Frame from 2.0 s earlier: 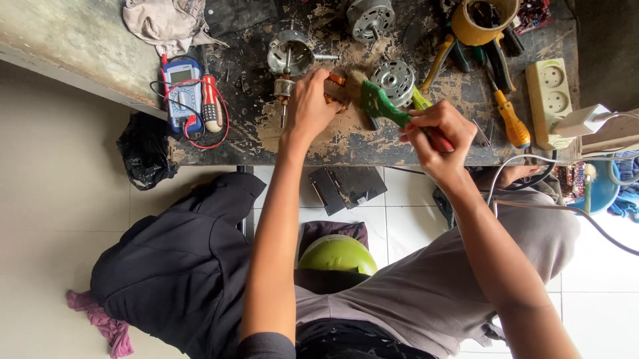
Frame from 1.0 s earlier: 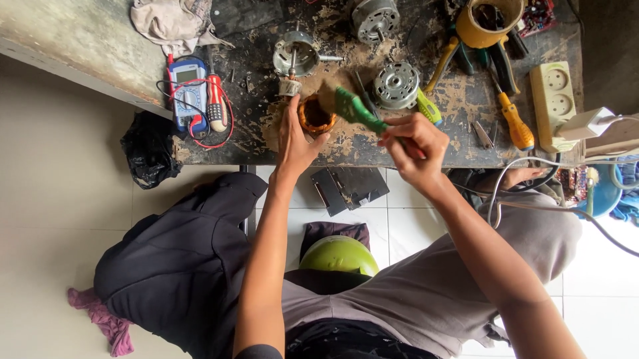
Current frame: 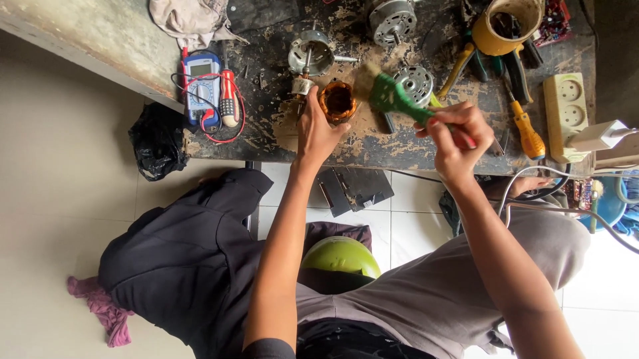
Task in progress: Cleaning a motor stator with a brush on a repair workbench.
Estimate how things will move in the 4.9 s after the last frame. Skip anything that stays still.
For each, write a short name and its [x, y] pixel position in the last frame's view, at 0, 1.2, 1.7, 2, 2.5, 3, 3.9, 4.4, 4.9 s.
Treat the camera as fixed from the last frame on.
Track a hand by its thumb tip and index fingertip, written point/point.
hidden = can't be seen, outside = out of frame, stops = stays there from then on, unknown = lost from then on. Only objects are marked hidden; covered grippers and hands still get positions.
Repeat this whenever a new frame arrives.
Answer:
green paintbrush with red-tipped handle: [413, 110] [402, 113] [401, 130] [447, 92] [470, 91] [483, 92] [491, 89] [407, 129] [412, 123]
motor stator with copper windings: [337, 101] [338, 102] [338, 103] [338, 103] [338, 102] [352, 96] hidden hidden hidden
perforated silver motor end cover: [412, 85] [412, 85] [412, 85] [412, 85] [412, 85] [412, 85] [376, 70] [365, 81] [368, 84]
left hand: [347, 125]/[316, 87] [349, 125]/[321, 91] [346, 126]/[322, 95] [347, 127]/[322, 94] [346, 127]/[322, 94] [372, 120]/[351, 80] [346, 54]/[369, 63] [333, 63]/[353, 80] [341, 64]/[364, 80]
right hand: [431, 119]/[433, 120] [421, 124]/[425, 122] [427, 132]/[429, 132] [465, 106]/[466, 108] [487, 102]/[490, 105] [485, 107]/[491, 110] [524, 113]/[534, 114] [425, 150]/[431, 149] [436, 139]/[440, 139]

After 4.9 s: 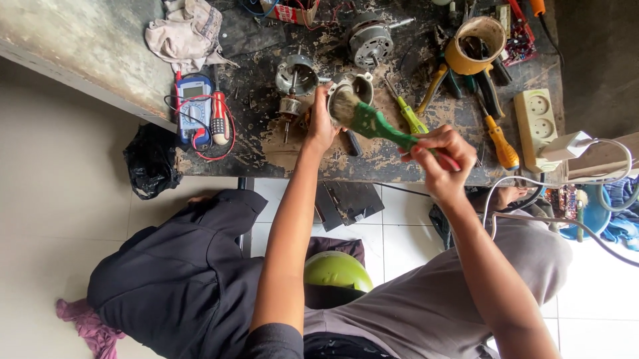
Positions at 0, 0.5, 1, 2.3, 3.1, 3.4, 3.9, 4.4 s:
green paintbrush with red-tipped handle: [389, 132] [401, 139] [422, 116] [438, 104] [393, 116] [403, 111] [396, 112] [393, 110]
perforated silver motor end cover: [349, 98] [355, 98] [354, 105] [358, 93] [362, 98] [363, 96] [359, 97] [358, 95]
left hand: [325, 80]/[347, 94] [331, 80]/[351, 98] [334, 83]/[353, 98] [366, 98]/[366, 77] [376, 114]/[348, 70] [376, 112]/[345, 70] [372, 113]/[336, 69] [371, 111]/[333, 69]
right hand: [413, 146]/[417, 146] [417, 152]/[426, 153] [446, 133]/[452, 132] [467, 105]/[472, 102] [388, 140]/[387, 135] [399, 128]/[401, 127] [399, 133]/[403, 129] [397, 125]/[400, 124]

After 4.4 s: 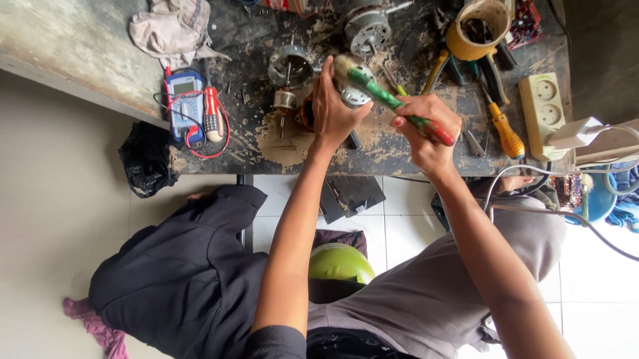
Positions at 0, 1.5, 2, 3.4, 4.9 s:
green paintbrush with red-tipped handle: [391, 102] [357, 32] [348, 37] [356, 28] [367, 43]
perforated silver motor end cover: [354, 86] [336, 63] stops
left hand: [369, 102]/[327, 58] [355, 76]/[308, 45] stops
right hand: [396, 118]/[399, 117] [360, 11]/[363, 19] [352, 24]/[347, 26] [346, 18]/[341, 16] [371, 26]/[366, 31]

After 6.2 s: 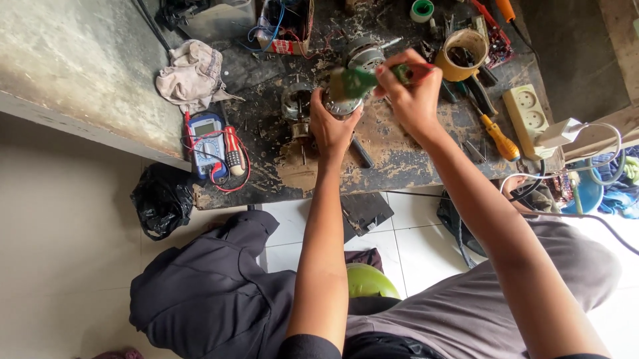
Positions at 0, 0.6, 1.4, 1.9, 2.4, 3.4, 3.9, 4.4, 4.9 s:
green paintbrush with red-tipped handle: [379, 79] [391, 88] [376, 84] [408, 82] [418, 88] [394, 90] [407, 98] [407, 100] [395, 80]
right hand: [383, 68]/[382, 72] [401, 75]/[403, 77] [388, 73]/[388, 75] [424, 68]/[425, 69] [436, 76]/[439, 77] [408, 77]/[410, 79] [424, 84]/[428, 86] [422, 87]/[426, 89] [405, 64]/[409, 64]

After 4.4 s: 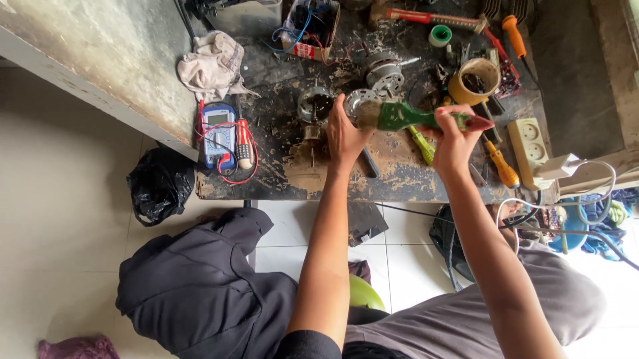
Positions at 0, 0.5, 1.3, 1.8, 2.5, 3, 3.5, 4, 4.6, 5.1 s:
green paintbrush with red-tipped handle: [423, 119] [414, 98] [427, 124] [430, 121] [434, 134] [407, 144] [402, 145] [416, 140] [418, 142] [421, 154]
motor stator with copper windings: hidden hidden hidden [356, 146] [356, 146] [356, 146] [351, 145] [347, 142] [341, 147] [341, 147]
perforated silver motor end cover: [362, 107] [363, 106] [371, 111] [368, 122] [361, 121] stops
left hand: [375, 123]/[344, 94] [380, 122]/[343, 93] [382, 131]/[359, 93] [361, 124]/[335, 97] [322, 146]/[307, 123] [325, 148]/[322, 135] [359, 156]/[343, 126] [355, 155]/[339, 124] [326, 119]/[318, 105] [310, 147]/[299, 141]
right hand: [440, 108]/[442, 111] [426, 84]/[429, 85] [452, 127]/[450, 126] [450, 126]/[446, 120] [461, 141]/[450, 134] [417, 157]/[413, 148] [411, 163]/[407, 152] [424, 156]/[420, 146] [425, 153]/[422, 144] [432, 172]/[425, 160]

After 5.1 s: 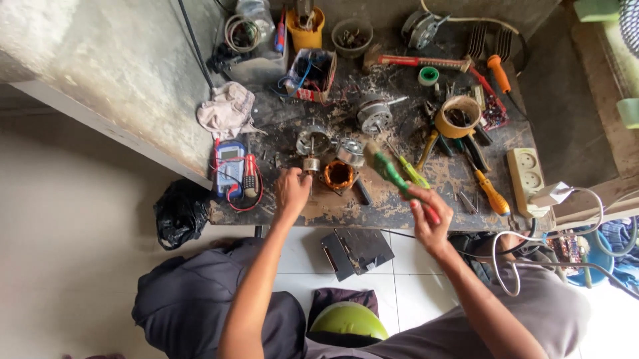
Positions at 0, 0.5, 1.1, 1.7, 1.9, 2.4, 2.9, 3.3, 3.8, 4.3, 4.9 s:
green paintbrush with red-tipped handle: [401, 183] [319, 162] [319, 163] [334, 159] [330, 166] [324, 155] [328, 147] [322, 164] [331, 149] [329, 158] [327, 152]
left hand: [310, 178]/[301, 173] [314, 179]/[304, 162] [308, 185]/[302, 164] stops
right hand: [412, 200]/[405, 189] [322, 181]/[317, 173] [324, 181]/[317, 177] [342, 167]/[338, 162] [336, 176]/[333, 171] [329, 170]/[324, 165] [334, 161]/[329, 155] [329, 175]/[325, 169] [338, 164]/[334, 158] [335, 169]/[333, 163] [336, 159]/[333, 154]

